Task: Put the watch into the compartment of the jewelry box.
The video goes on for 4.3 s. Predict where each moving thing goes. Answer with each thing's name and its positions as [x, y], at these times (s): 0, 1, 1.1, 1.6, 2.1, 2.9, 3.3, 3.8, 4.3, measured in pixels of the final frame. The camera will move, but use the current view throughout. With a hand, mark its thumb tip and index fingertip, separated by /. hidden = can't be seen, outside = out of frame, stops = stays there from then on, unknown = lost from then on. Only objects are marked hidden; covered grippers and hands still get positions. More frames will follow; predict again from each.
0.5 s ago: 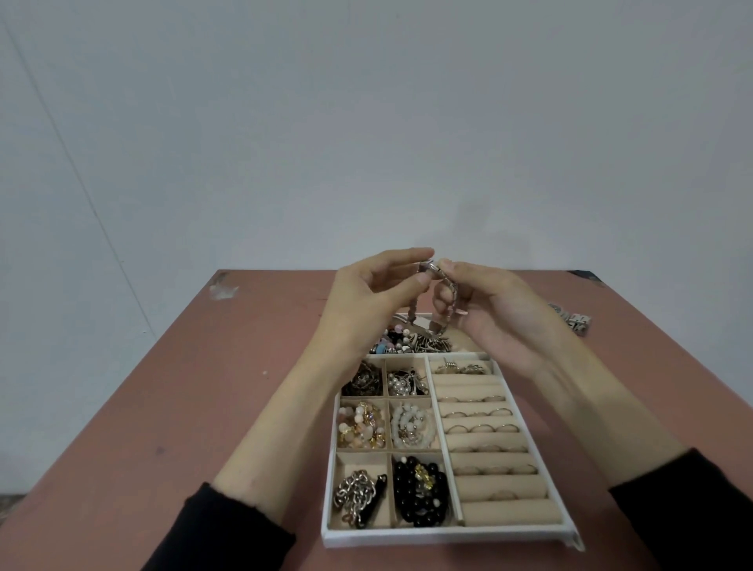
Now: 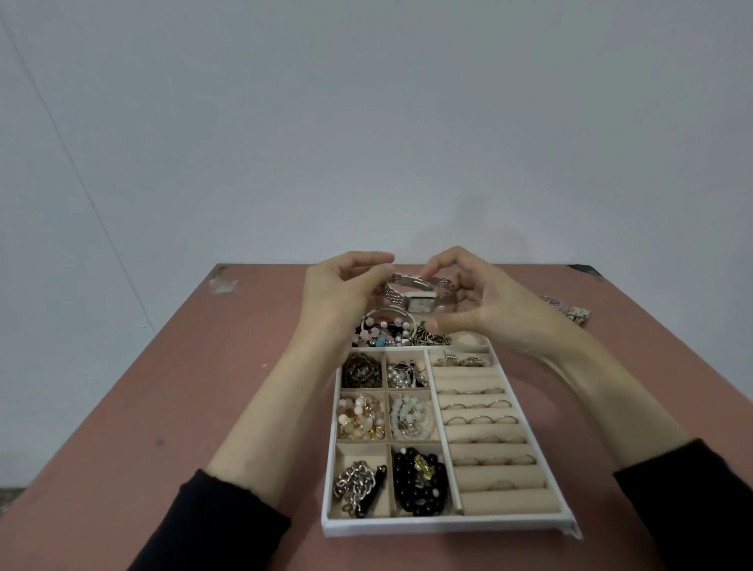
silver watch with rectangular face: [418, 297] [447, 314] [443, 315] [446, 324] stops
silver watch with round dark dial: [565, 311] [565, 311] [565, 311] [565, 311] [532, 297] [445, 247] [416, 263] [374, 243] [388, 246]
left hand: [391, 269]/[395, 259] [423, 305]/[428, 308] [419, 302]/[425, 305] [435, 306]/[423, 300] [411, 278]/[417, 272] [429, 252]/[417, 221] [386, 230]/[385, 213] [356, 222]/[334, 199] [380, 222]/[350, 190]
right hand: [421, 332]/[415, 281] [464, 301]/[464, 317] [461, 303]/[461, 320] [467, 306]/[466, 309] [527, 312]/[542, 305] [440, 216]/[437, 208] [428, 257]/[410, 250] [396, 268]/[388, 268] [412, 259]/[403, 257]

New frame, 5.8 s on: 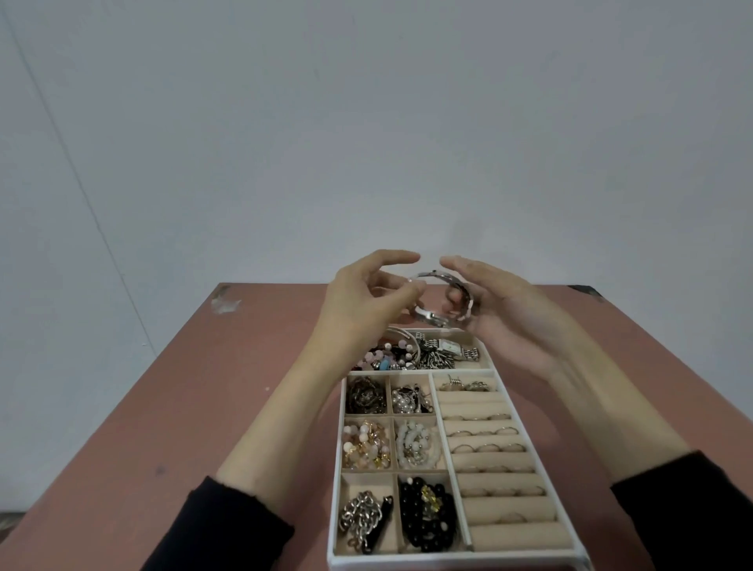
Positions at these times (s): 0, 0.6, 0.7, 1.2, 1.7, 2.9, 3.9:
silver watch with round dark dial: [445, 299] [447, 328] [453, 337] [452, 351] [450, 350] [405, 324] [369, 357]
white jewelry box tray: [438, 438] [438, 438] [438, 438] [438, 438] [438, 438] [422, 399] [447, 406]
left hand: [424, 283]/[422, 256] [433, 308]/[428, 309] [439, 319]/[431, 320] [440, 336]/[431, 340] [446, 341]/[433, 335] [376, 315]/[376, 315] [338, 353]/[345, 348]
right hand: [451, 271]/[432, 266] [453, 323]/[455, 331] [457, 333]/[458, 342] [458, 341]/[466, 354] [457, 346]/[459, 345] [496, 298]/[493, 311] [535, 367]/[502, 343]

